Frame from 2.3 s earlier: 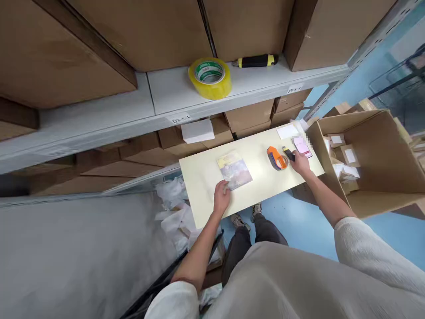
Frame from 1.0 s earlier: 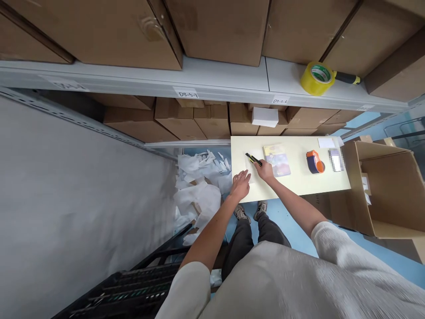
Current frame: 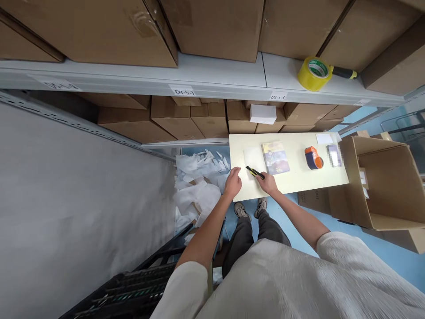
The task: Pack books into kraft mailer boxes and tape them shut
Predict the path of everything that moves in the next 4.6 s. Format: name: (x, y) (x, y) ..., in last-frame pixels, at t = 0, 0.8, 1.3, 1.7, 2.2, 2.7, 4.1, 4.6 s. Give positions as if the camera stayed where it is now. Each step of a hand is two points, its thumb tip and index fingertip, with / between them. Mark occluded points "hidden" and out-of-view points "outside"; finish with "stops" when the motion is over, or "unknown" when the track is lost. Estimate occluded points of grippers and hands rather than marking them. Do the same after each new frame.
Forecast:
black and yellow utility knife: (255, 172) (260, 189) (289, 182) (309, 177) (360, 110) (337, 96) (335, 83) (335, 83)
small book with pastel cover: (275, 158) (275, 158) (275, 158) (275, 158) (275, 158) (275, 158) (275, 158) (268, 150)
left hand: (160, 180)/(165, 169) (162, 180)/(170, 168) (165, 179)/(171, 168) (164, 178)/(168, 168) (164, 176)/(165, 167) (165, 175)/(164, 168) (167, 170)/(158, 160) (162, 171)/(156, 162)
right hand: (179, 177)/(180, 179) (184, 189)/(185, 191) (201, 174)/(201, 179) (217, 164)/(212, 163) (267, 106)/(265, 101) (259, 96)/(254, 90) (178, 165)/(175, 155) (185, 163)/(181, 156)

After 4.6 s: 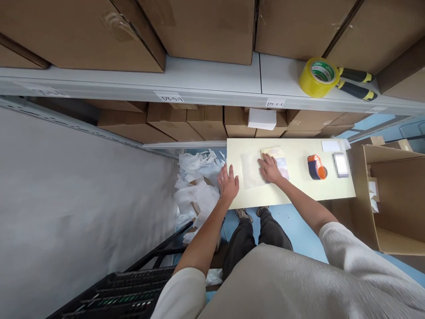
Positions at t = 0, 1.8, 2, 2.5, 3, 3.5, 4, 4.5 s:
small book with pastel cover: (276, 165) (257, 177) (255, 175) (242, 162) (240, 156) (265, 176) outside outside
clear plastic sleeve: (252, 171) (252, 171) (252, 171) (240, 150) (239, 144) (264, 159) (357, 178) (357, 178)
left hand: (159, 178)/(154, 167) (163, 172)/(162, 172) (163, 174)/(160, 172) (158, 169)/(153, 163) (159, 169)/(155, 160) (156, 172)/(155, 163) (156, 197)/(154, 188) (154, 274)/(149, 263)
right hand: (184, 170)/(181, 162) (184, 173)/(183, 170) (183, 173)/(182, 170) (173, 164)/(175, 163) (174, 160)/(175, 158) (179, 168)/(177, 164) (173, 187)/(168, 184) (154, 251)/(147, 249)

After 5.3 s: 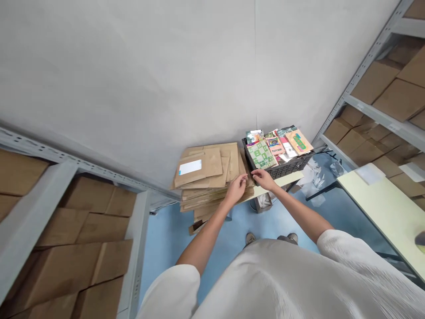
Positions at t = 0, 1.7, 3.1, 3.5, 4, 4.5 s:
kraft cardboard box: (232, 159) (224, 164) (227, 165) (239, 168) (243, 175) (254, 183)
left hand: (167, 182)/(171, 177) (143, 189)/(143, 175) (141, 183)/(144, 173) (142, 182)/(145, 171) (150, 185)/(152, 174) (153, 183)/(156, 175)
right hand: (177, 178)/(174, 176) (152, 177)/(152, 173) (161, 174)/(163, 166) (174, 167)/(176, 161) (176, 168)/(177, 170) (194, 164)/(194, 164)

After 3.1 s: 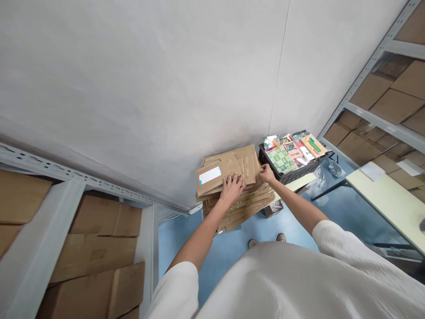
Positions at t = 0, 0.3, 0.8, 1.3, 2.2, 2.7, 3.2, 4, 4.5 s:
kraft cardboard box: (247, 165) (257, 167) (262, 173) (273, 180) (379, 233) (417, 295) (405, 301) (407, 288) (417, 292)
left hand: (166, 188)/(167, 178) (167, 186)/(168, 176) (175, 189)/(175, 178) (177, 187)/(178, 179) unknown
right hand: (183, 177)/(183, 170) (195, 170)/(196, 164) (197, 171)/(197, 173) (216, 166)/(215, 166) (311, 190)/(309, 189) (330, 223)/(326, 217) (318, 219)/(316, 221) (307, 209)/(305, 207) (305, 209)/(306, 208)

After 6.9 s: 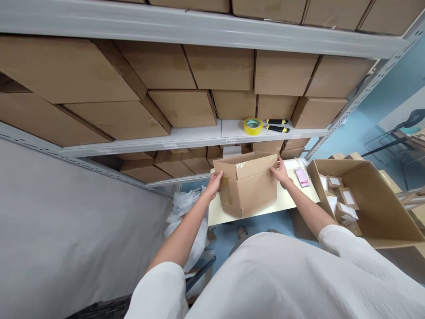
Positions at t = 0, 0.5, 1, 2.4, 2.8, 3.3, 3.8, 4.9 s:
kraft cardboard box: (247, 183) (261, 176) (264, 183) (264, 185) (263, 186) (262, 184) (261, 184) (260, 188)
right hand: (192, 168)/(198, 158) (205, 173)/(207, 162) (208, 169)/(207, 169) unknown

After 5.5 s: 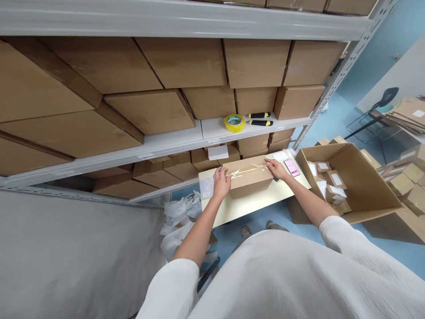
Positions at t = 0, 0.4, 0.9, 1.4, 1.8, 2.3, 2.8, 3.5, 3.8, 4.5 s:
kraft cardboard box: (247, 175) (241, 171) (234, 163) (242, 171) (246, 171) stops
orange and blue tape dispenser: (276, 176) (270, 162) (261, 153) (276, 141) (251, 136) (232, 149) (237, 150) (242, 151) stops
right hand: (191, 165)/(187, 162) (200, 176)/(198, 175) (197, 180)/(196, 178) (207, 159)/(205, 161) (180, 163)/(181, 158) (176, 172)/(174, 164) stops

